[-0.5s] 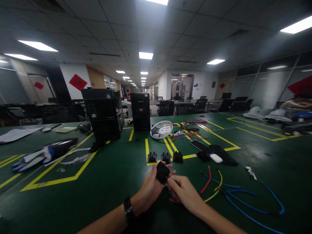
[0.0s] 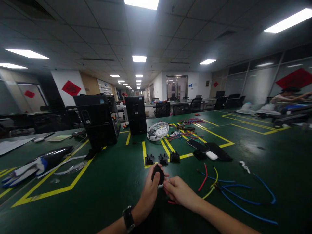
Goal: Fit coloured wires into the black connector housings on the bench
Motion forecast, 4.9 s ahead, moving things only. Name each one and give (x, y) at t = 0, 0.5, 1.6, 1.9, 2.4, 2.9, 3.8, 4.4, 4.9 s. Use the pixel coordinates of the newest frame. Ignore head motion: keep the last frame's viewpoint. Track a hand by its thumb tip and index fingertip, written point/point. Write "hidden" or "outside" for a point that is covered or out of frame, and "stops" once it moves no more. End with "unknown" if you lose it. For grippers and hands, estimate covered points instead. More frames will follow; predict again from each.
black connector housing: (158, 174) (158, 167) (146, 148) (140, 157) (142, 159) hidden hidden (144, 161) (144, 161)
black connector housing: hidden hidden hidden hidden hidden hidden (151, 157) (130, 170) (146, 165)
green wire with yellow end: (207, 195) (198, 191) (200, 190) (199, 190) (198, 191) (197, 192) (190, 169) (143, 201) (143, 201)
red wire: (200, 189) (200, 189) (200, 189) (200, 189) (200, 189) (200, 189) (200, 189) (193, 195) (188, 183)
left hand: (158, 170)/(162, 167) (151, 157)/(160, 158) (143, 143)/(147, 141) (139, 149)/(142, 149) (140, 152)/(143, 154) (168, 146)/(167, 144) (154, 164)/(150, 154) (136, 173)/(130, 165) (155, 174)/(148, 156)
right hand: (161, 181)/(168, 195) (162, 178)/(166, 193) (166, 180)/(168, 194) (165, 185)/(163, 196) (163, 196)/(162, 203) (164, 197)/(166, 201) (171, 180)/(167, 182) (153, 205)/(152, 199) (158, 178)/(158, 181)

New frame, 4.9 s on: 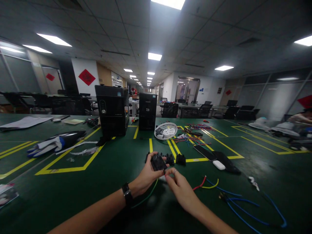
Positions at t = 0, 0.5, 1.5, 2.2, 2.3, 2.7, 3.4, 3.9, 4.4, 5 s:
black connector housing: (158, 162) (160, 167) (156, 171) (157, 134) (152, 139) (140, 155) (141, 157) stops
red wire: (196, 189) (194, 189) (189, 188) (186, 190) (186, 190) (183, 195) (174, 207) stops
short yellow-green wire: (214, 187) (214, 187) (214, 187) (214, 187) (214, 187) (214, 187) (214, 187) (212, 191) (213, 188) (207, 184)
left hand: (165, 172)/(158, 154) (160, 177)/(161, 158) (155, 162)/(157, 159) (152, 126)/(153, 126) (150, 134)/(152, 134) (138, 147)/(140, 149) (168, 157)/(170, 150) (184, 163)/(185, 159) (158, 156)/(159, 147) (146, 161)/(147, 153)
right hand: (167, 177)/(166, 180) (163, 176)/(166, 189) (159, 184)/(157, 197) (159, 197)/(155, 203) (159, 200)/(158, 203) (156, 216)/(151, 211) (218, 192)/(211, 182) (219, 190)/(214, 191) (221, 189)/(214, 185) (210, 183)/(208, 186)

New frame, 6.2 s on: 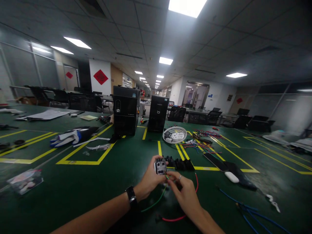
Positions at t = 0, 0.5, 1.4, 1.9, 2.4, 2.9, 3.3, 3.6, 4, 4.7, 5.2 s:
black connector housing: (160, 161) (160, 161) (160, 161) (160, 161) (160, 161) (159, 161) (167, 163) (168, 169) (168, 168) (171, 176) (164, 180)
black connector housing: (160, 167) (160, 169) (162, 167) (164, 153) (147, 158) (147, 161) stops
short yellow-green wire: (167, 182) (169, 180) (168, 179) (176, 171) (168, 203) stops
short blue wire: (234, 200) (234, 200) (234, 200) (234, 200) (234, 200) (216, 183) (182, 166) (178, 173) (177, 174) (179, 180) (172, 185)
left hand: (169, 178)/(162, 159) (168, 173)/(160, 154) (163, 161)/(166, 157) (158, 138)/(162, 138) (149, 148)/(150, 153) (161, 162)/(161, 155) (171, 171)/(167, 158) (178, 177)/(168, 163) (177, 175)/(168, 163) (177, 187)/(175, 169) (166, 170)/(171, 173)
right hand: (169, 180)/(165, 174) (170, 182)/(164, 173) (169, 180)/(165, 176) (171, 178)/(168, 188) (172, 193)/(166, 188) (220, 185)/(217, 187) (183, 168)/(183, 173) (176, 173)/(178, 179) (176, 176)/(180, 182) (177, 178)/(182, 185) (173, 188)/(174, 203)

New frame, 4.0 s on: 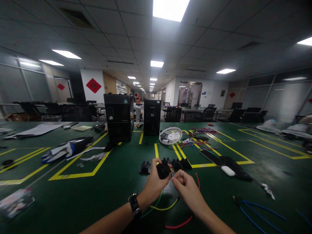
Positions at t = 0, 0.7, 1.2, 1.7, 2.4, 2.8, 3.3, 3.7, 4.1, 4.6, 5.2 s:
black connector housing: (163, 170) (168, 177) (161, 183) (156, 164) stops
black connector housing: (167, 161) (167, 161) (167, 161) (167, 161) (167, 161) (169, 163) (158, 176) (157, 176) (159, 176) (153, 169) (156, 169)
short blue wire: (172, 175) (176, 180) (169, 187) (191, 194) (176, 208) stops
blue wire: (254, 223) (254, 223) (254, 223) (254, 223) (254, 223) (232, 205) (176, 187) (175, 185) (177, 181) (175, 213) (174, 211)
left hand: (172, 176)/(163, 165) (173, 188)/(169, 170) (159, 173)/(166, 175) (155, 153)/(156, 159) (160, 155)/(161, 156) (172, 168)/(169, 159) (166, 179)/(157, 170) (163, 180)/(157, 168) (167, 183)/(161, 168) (152, 167)/(150, 162) (156, 167)/(154, 163)
right hand: (171, 177)/(176, 182) (171, 179)/(178, 185) (168, 190)/(170, 204) (164, 206)/(163, 207) (252, 221)/(249, 215) (238, 211)/(236, 211) (181, 191)/(176, 185) (180, 188)/(173, 182) (180, 185)/(175, 179) (173, 183)/(166, 172) (172, 186)/(164, 175)

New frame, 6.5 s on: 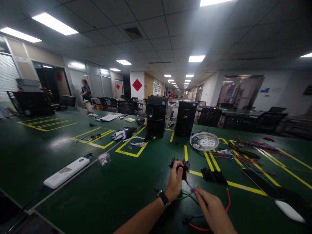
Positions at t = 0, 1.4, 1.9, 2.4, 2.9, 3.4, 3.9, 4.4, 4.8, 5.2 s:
black connector housing: (182, 172) hidden (166, 160) stops
black connector housing: (208, 175) (208, 175) (206, 173) (192, 179) (193, 179) (194, 180) (190, 175) (190, 172) (158, 150) (159, 157)
blue wire: (192, 189) (209, 210) stops
long bent blue wire: hidden outside (278, 213) (210, 188) (207, 187) (207, 191) (203, 185) (205, 179) (251, 232) (232, 218)
left hand: (183, 167)/(184, 167) (179, 154)/(178, 151) (208, 181)/(207, 169) (200, 189)/(191, 173) (201, 190)/(192, 175) (199, 187)/(195, 174) (197, 180)/(192, 169) (181, 160)/(186, 160) (156, 140)/(158, 146) (158, 148)/(159, 154)
right hand: (197, 193)/(192, 189) outside (277, 223)/(269, 217) (210, 199)/(201, 185) (209, 204)/(200, 186) (209, 205)/(199, 186) (207, 201)/(199, 192) (207, 200)/(199, 193) (209, 225)/(200, 213) outside/(262, 226)

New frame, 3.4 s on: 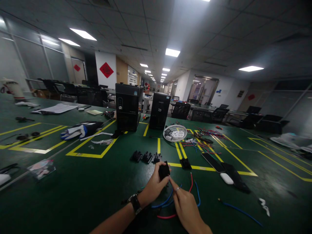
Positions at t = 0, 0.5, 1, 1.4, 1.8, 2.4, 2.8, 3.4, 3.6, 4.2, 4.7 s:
black connector housing: (164, 171) (161, 167) (160, 165) (128, 146) (130, 153) (146, 158) stops
black connector housing: (185, 164) (185, 164) (185, 164) (185, 164) (185, 164) (185, 164) (185, 164) (172, 163) (154, 164) (156, 169) (157, 170)
long bent blue wire: (172, 188) (169, 185) (169, 181) (208, 222) (193, 220) stops
blue wire: (242, 211) (242, 211) (242, 211) (242, 211) (242, 211) (231, 196) (208, 168) (206, 180) (179, 183) (150, 179) (153, 177)
left hand: (168, 177)/(166, 165) (166, 171)/(163, 161) (152, 154)/(157, 154) (125, 135)/(128, 141) (129, 143)/(130, 149) (146, 148)/(146, 152) (180, 163)/(179, 154) (177, 171)/(172, 159) (163, 171)/(154, 159) (164, 175)/(157, 156) (164, 176)/(158, 157)
right hand: (175, 192)/(168, 176) (174, 188)/(168, 182) (173, 189)/(167, 184) (175, 209)/(168, 201) (222, 209)/(212, 196) (232, 204)/(229, 203) (204, 174)/(201, 173) (198, 178)/(195, 178) (183, 179)/(181, 178) (167, 183)/(161, 175) (168, 184)/(163, 175)

